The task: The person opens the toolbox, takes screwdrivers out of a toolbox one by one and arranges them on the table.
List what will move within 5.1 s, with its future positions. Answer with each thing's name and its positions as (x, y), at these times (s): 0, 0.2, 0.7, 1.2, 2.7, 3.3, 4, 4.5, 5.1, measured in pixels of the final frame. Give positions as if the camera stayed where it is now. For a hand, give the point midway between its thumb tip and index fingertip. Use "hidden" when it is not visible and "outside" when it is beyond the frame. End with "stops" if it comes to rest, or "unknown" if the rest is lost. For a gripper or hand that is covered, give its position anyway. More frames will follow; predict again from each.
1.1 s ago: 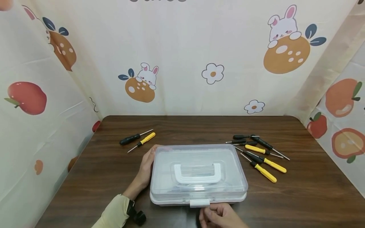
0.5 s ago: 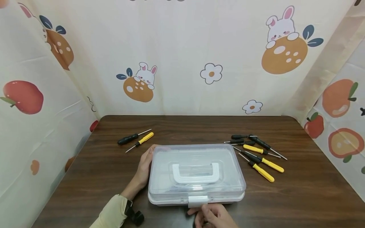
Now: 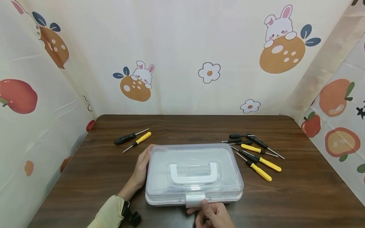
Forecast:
translucent plastic toolbox with white handle: (194, 174) (194, 174) (194, 174) (194, 174) (196, 173) (194, 170) (188, 134) (189, 122) (190, 119)
left hand: (155, 150) (155, 150) (155, 150) (156, 149) (146, 150) (180, 179) (175, 134) (175, 114) (175, 111)
right hand: (194, 208) (195, 208) (195, 210) (199, 215) (222, 205) (220, 164) (209, 124) (208, 109) (207, 108)

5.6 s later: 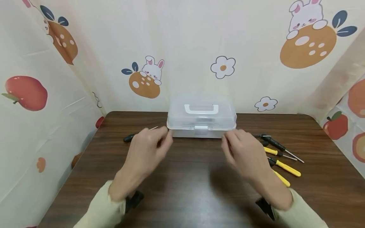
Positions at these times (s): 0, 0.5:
left hand: (166, 141) (170, 162)
right hand: (227, 141) (216, 165)

